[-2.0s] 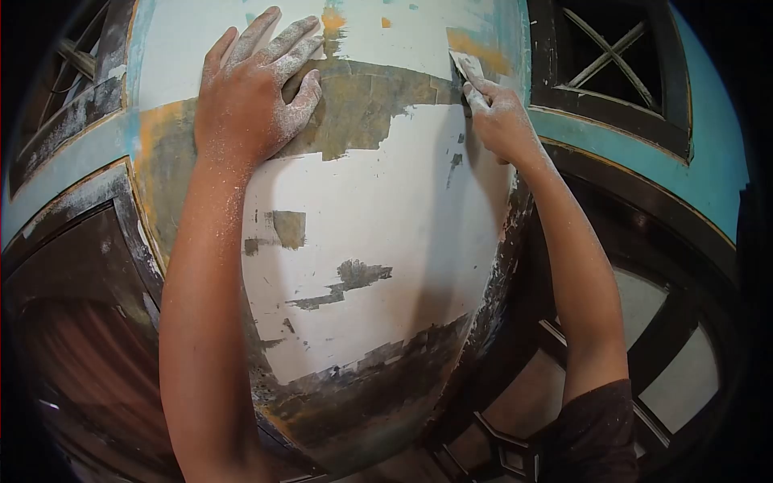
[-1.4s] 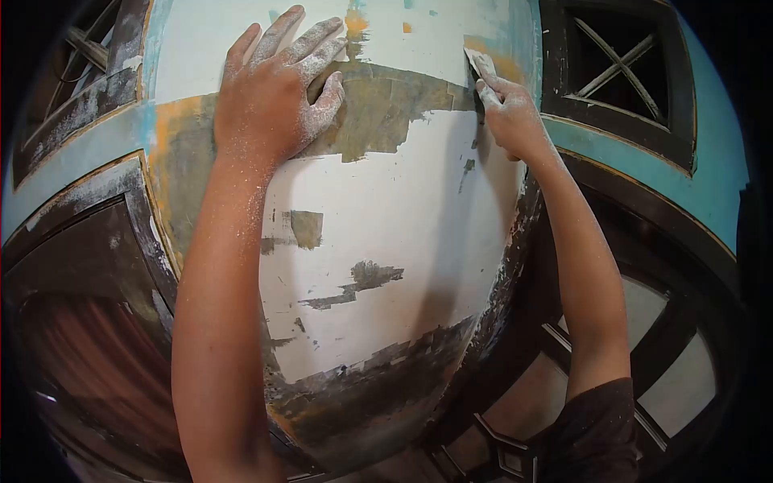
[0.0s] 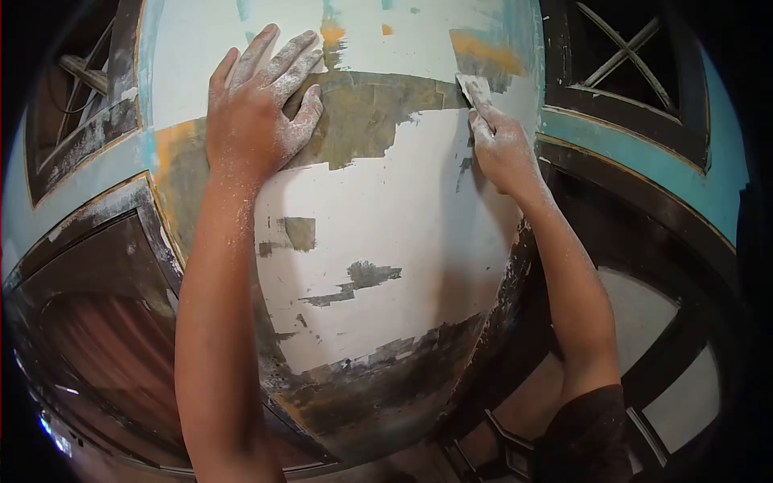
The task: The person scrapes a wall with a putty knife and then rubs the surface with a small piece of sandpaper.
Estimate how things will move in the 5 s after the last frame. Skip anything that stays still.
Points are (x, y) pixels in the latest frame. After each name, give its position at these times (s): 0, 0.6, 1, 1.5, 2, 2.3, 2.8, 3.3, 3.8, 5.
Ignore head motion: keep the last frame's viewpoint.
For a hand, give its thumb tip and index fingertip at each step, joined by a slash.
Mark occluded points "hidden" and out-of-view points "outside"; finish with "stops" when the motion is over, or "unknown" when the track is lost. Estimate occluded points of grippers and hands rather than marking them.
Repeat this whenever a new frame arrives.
putty knife: (475, 93) (473, 76) (470, 64) (467, 51) (468, 49) (466, 46) (472, 89) (471, 83) (467, 59) (469, 91)
right hand: (476, 123)/(470, 111) (473, 104)/(467, 92) (471, 85)/(465, 71) (473, 73)/(464, 55) (472, 72)/(466, 53) (474, 75)/(467, 69) (475, 112)/(468, 86) (474, 106)/(469, 88) (470, 81)/(466, 61) (472, 115)/(468, 92)

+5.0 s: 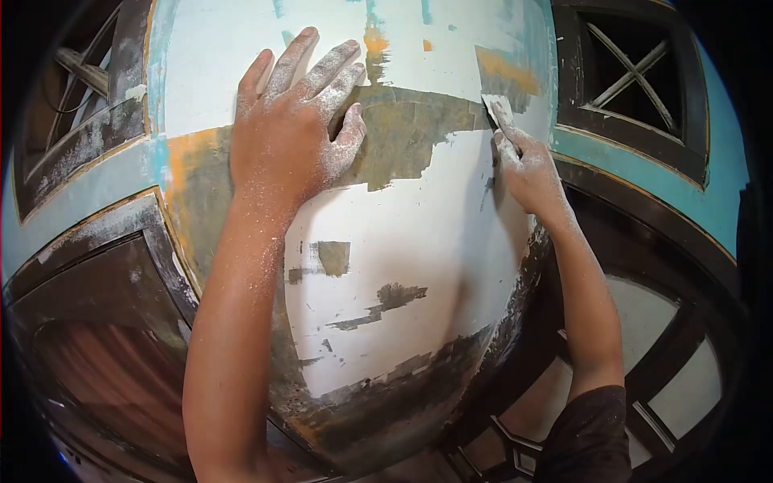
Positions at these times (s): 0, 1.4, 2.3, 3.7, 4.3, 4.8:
putty knife: (498, 112) (499, 85) (495, 93) (494, 107) (491, 83) (488, 73)
right hand: (501, 137)/(495, 113) (500, 103)/(496, 82) (499, 115)/(492, 99) (499, 135)/(495, 106) (495, 109)/(489, 92) (489, 91)/(485, 66)

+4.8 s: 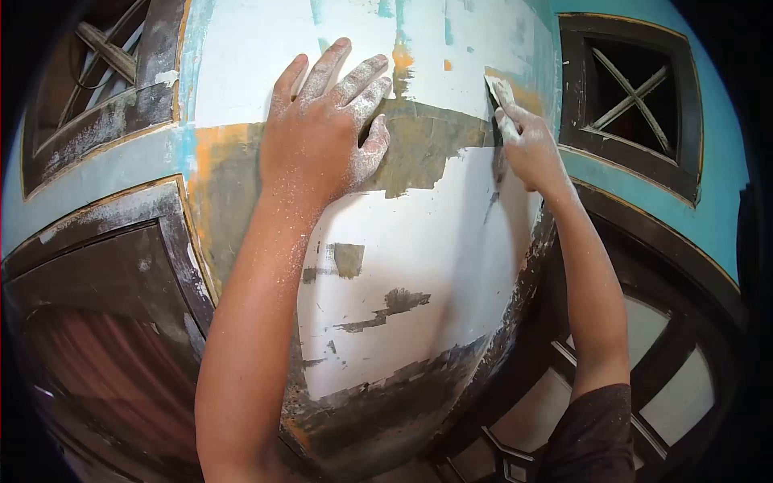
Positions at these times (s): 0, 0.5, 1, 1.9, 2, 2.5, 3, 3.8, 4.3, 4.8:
putty knife: (500, 94) (501, 104) (500, 122) (499, 92) (499, 100) (498, 86) (497, 123) (496, 107) (494, 96) (495, 85)
right hand: (500, 111)/(497, 87) (506, 124)/(501, 106) (504, 149)/(499, 123) (500, 114)/(497, 96) (500, 120)/(496, 99) (502, 115)/(498, 96) (499, 150)/(495, 135) (498, 128)/(494, 109) (497, 119)/(491, 102) (496, 108)/(494, 83)

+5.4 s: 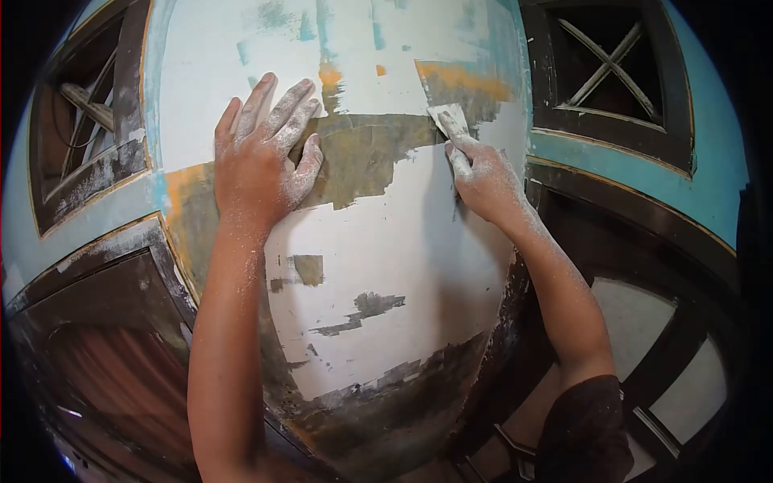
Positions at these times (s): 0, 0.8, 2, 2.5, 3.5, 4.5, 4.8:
putty knife: (449, 123) (440, 99) (464, 98) (427, 112) (191, 220) (154, 190) (151, 188)
small piece of sandpaper: (313, 107) hidden (314, 107) hidden hidden hidden (338, 60)
right hand: (453, 152)/(448, 144) (448, 134)/(436, 127) (457, 112)/(454, 92) (421, 121)/(398, 119) (331, 86)/(338, 39) (330, 76)/(332, 34) (332, 77)/(335, 35)

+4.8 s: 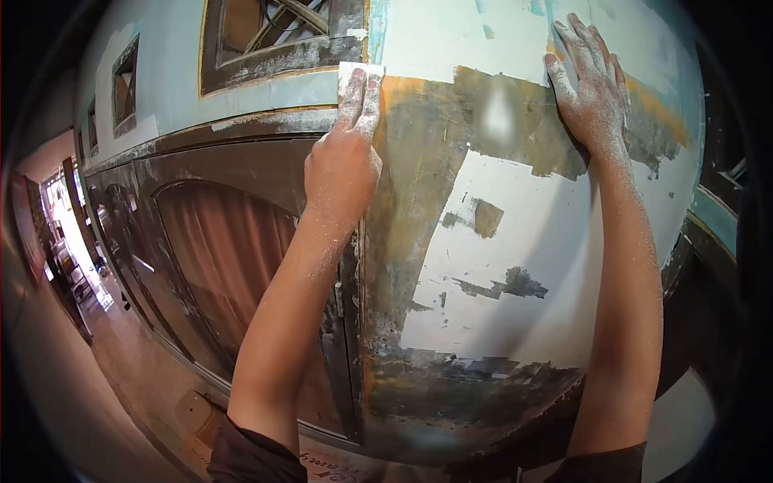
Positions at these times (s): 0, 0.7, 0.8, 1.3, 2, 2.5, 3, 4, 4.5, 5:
putty knife: (360, 83) (359, 81) (359, 89) (360, 72) (359, 68) (362, 54) (362, 56) (364, 36) (363, 37) (365, 29)
left hand: (351, 150)/(370, 89) (354, 149)/(358, 128) (361, 153)/(359, 150) (358, 129)/(367, 97) (358, 124)/(362, 102) (358, 114)/(363, 86) (350, 117)/(366, 71) (357, 90)/(361, 76) (361, 86)/(358, 82) (361, 77)/(358, 75)
right hand: (554, 57)/(559, 20) (553, 58)/(559, 23) (556, 67)/(567, 36) (557, 66)/(567, 35) (555, 59)/(561, 25) (561, 66)/(571, 38) (548, 66)/(550, 27) (515, 52)/(518, 5) (513, 50)/(507, 8) unknown

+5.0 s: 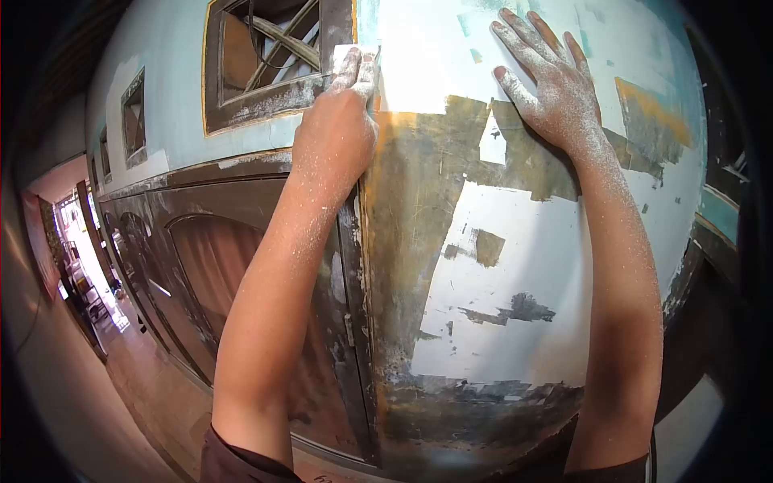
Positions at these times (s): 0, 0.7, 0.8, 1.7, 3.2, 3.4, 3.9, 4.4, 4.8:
putty knife: (355, 64) (358, 43) (358, 41) (354, 139) (368, 127) (371, 132) (380, 131) (390, 128) (402, 129)
left hand: (355, 114)/(353, 111) (358, 89)/(355, 88) (358, 86)/(354, 85) (351, 202)/(365, 139) (372, 192)/(374, 177) (374, 194)/(380, 170) (385, 191)/(381, 191) (387, 195)/(398, 145) (406, 190)/(415, 146)

